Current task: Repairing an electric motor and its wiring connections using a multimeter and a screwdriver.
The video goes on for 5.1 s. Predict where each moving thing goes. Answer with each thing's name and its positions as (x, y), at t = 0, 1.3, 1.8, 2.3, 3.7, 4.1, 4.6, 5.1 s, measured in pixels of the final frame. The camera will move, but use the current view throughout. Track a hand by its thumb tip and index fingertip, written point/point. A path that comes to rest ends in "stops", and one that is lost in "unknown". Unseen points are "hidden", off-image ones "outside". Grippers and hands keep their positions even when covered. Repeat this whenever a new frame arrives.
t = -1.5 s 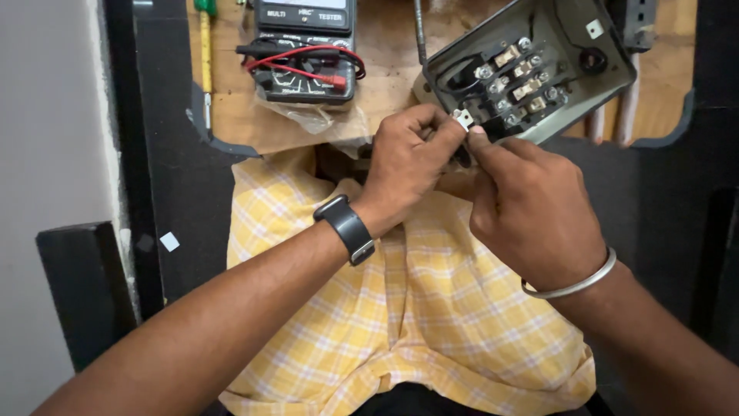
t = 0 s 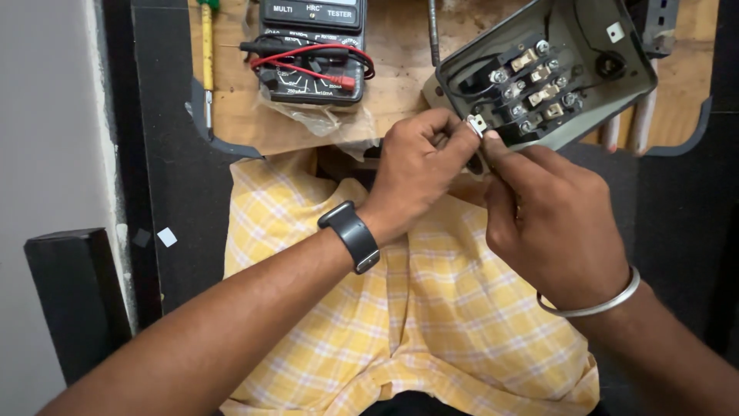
small yellow screwdriver: hidden hidden hidden hidden (509, 155) (476, 134) stops
open grey metal switch box with terminals: (543, 79) (544, 92) (546, 90) (543, 92) (535, 70) stops
left hand: (472, 130)/(468, 148) (472, 131)/(465, 152) (473, 132)/(466, 153) (470, 133)/(464, 152) (463, 119)/(458, 148) stops
right hand: (497, 178)/(485, 146) (499, 185)/(485, 153) (494, 177)/(481, 144) (491, 176)/(479, 147) (505, 178)/(503, 132) (490, 183)/(481, 140) (488, 185)/(479, 137) (484, 183)/(477, 135)

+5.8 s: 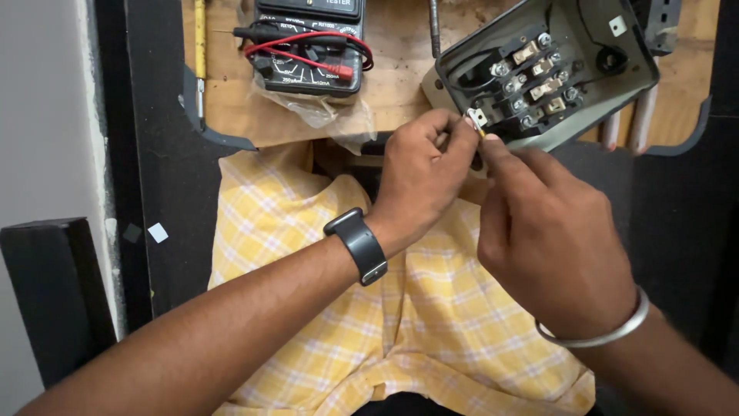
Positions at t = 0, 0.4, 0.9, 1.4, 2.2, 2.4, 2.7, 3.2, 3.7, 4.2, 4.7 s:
small yellow screwdriver: (483, 134) (486, 134) (485, 134) (483, 138) (484, 133) (485, 132) (482, 128) (502, 129) (551, 94) (542, 82) (532, 86)
open grey metal switch box with terminals: (544, 76) (544, 76) (542, 79) (541, 81) (543, 78) (546, 79) (545, 77) (551, 72) (567, 73) (576, 71) (567, 75)
left hand: (471, 120)/(467, 146) (469, 124)/(467, 142) (467, 119)/(464, 144) (467, 122)/(463, 143) (468, 121)/(465, 137) (469, 122)/(465, 140) (468, 119)/(465, 141) (469, 117)/(459, 144) (518, 134)/(513, 142) (524, 100)/(507, 137) (491, 79)/(492, 115)
right hand: (493, 186)/(485, 139) (507, 182)/(490, 140) (504, 179)/(491, 138) (502, 185)/(486, 144) (500, 183)/(487, 138) (502, 179)/(489, 138) (495, 177)/(483, 132) (506, 156)/(498, 111) (524, 121)/(511, 117) (520, 120)/(511, 123) (508, 106)/(515, 79)

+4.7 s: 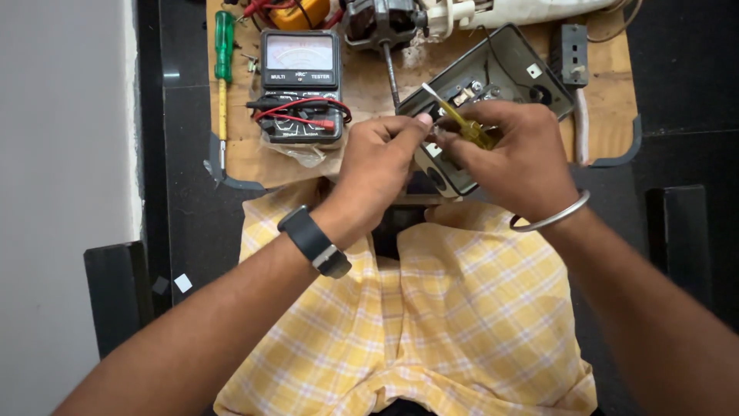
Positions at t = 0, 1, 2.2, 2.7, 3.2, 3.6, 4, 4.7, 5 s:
small yellow screwdriver: (460, 119) (455, 166) (425, 140) (437, 159) (423, 143) (418, 145) stops
left hand: (426, 117)/(435, 145) (415, 130)/(406, 145) (411, 127)/(406, 139) (410, 129)/(404, 139) (406, 133)/(402, 143) stops
right hand: (443, 136)/(446, 115) (455, 182)/(436, 142) (444, 182)/(431, 140) (446, 180)/(431, 129) (456, 190)/(433, 138) (420, 212)/(425, 143) (437, 193)/(427, 141) (444, 188)/(426, 141) (439, 191)/(426, 143)

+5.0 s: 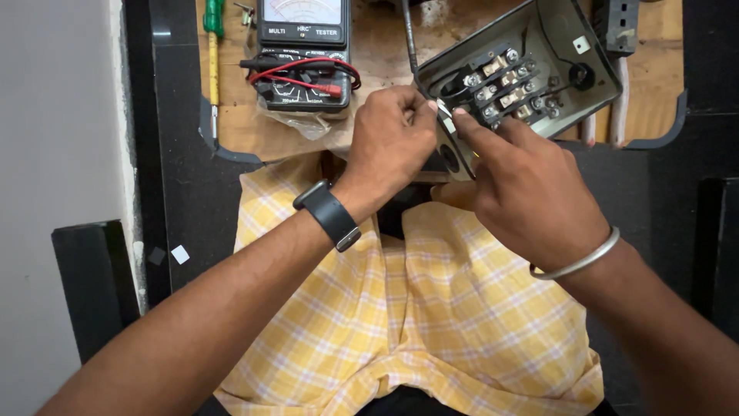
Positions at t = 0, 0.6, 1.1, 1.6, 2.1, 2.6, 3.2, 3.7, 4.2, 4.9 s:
small yellow screwdriver: (450, 116) (449, 113) (469, 142) (470, 144) (475, 139) stops
right hand: (471, 169)/(460, 114) (476, 165)/(456, 111) (449, 182)/(461, 114) (483, 166)/(461, 113) (490, 158)/(462, 109) (482, 164)/(457, 113) (487, 166)/(460, 114) (485, 160)/(459, 109) stops

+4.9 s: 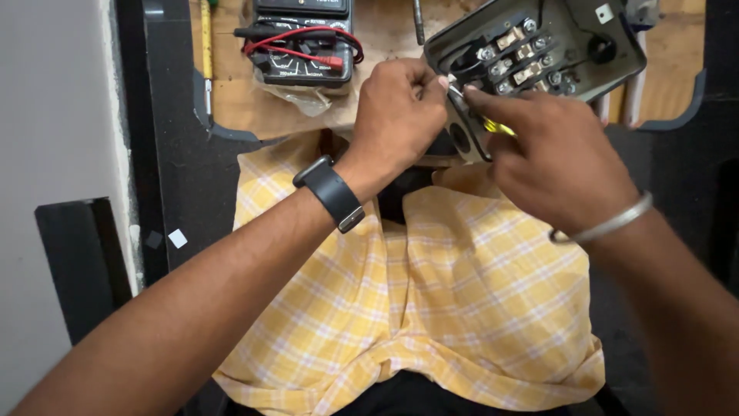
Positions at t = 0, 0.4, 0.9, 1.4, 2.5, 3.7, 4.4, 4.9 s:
small yellow screwdriver: (486, 120) (493, 119) (488, 115) (486, 116) (578, 33) (584, 17) outside outside
open grey metal switch box with terminals: (535, 58) (529, 54) (533, 57) (534, 52) (550, 51) (550, 51) (544, 47) (532, 48)
left hand: (444, 76)/(435, 89) (441, 75)/(437, 86) (446, 76)/(440, 83) (442, 74)/(438, 85) (504, 87)/(493, 98) (497, 55)/(494, 100) (476, 46)/(467, 47) (480, 79)/(482, 68)
right hand: (498, 140)/(474, 98) (501, 136)/(472, 83) (500, 135)/(474, 84) (495, 134)/(471, 80) (529, 70)/(518, 80) (539, 58)/(525, 63) (584, 5)/outside (561, 26)/outside

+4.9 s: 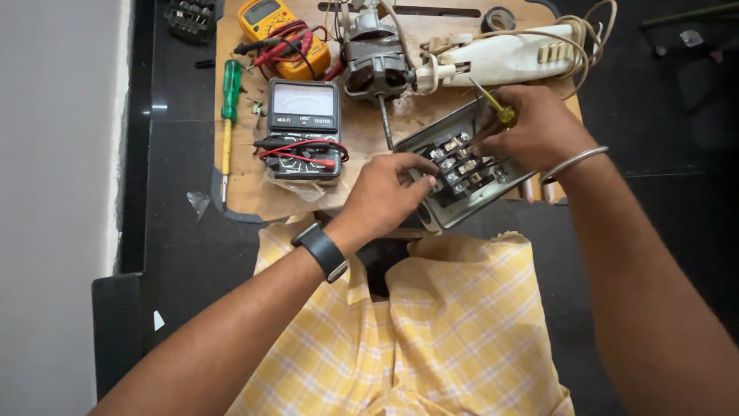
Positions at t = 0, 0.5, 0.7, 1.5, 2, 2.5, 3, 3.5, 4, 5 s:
small yellow screwdriver: (495, 105) (499, 104) (500, 105) (497, 111) (507, 97) (483, 99) (470, 118) (499, 92) (508, 127) (498, 129)
left hand: (432, 182)/(433, 174) (432, 184)/(432, 178) (432, 185)/(432, 181) (434, 185)/(430, 181) (433, 183)/(428, 178) (421, 169)/(419, 161) (438, 190)/(441, 152) (447, 194)/(446, 148) (444, 197)/(446, 153) (446, 184)/(441, 157)
right hand: (480, 149)/(480, 132) (479, 150)/(481, 136) (480, 151)/(480, 135) (472, 146)/(489, 133) (484, 131)/(497, 121) (479, 121)/(474, 116) (475, 139)/(474, 132) (501, 114)/(513, 93) (510, 134)/(504, 113) (503, 127)/(497, 119)

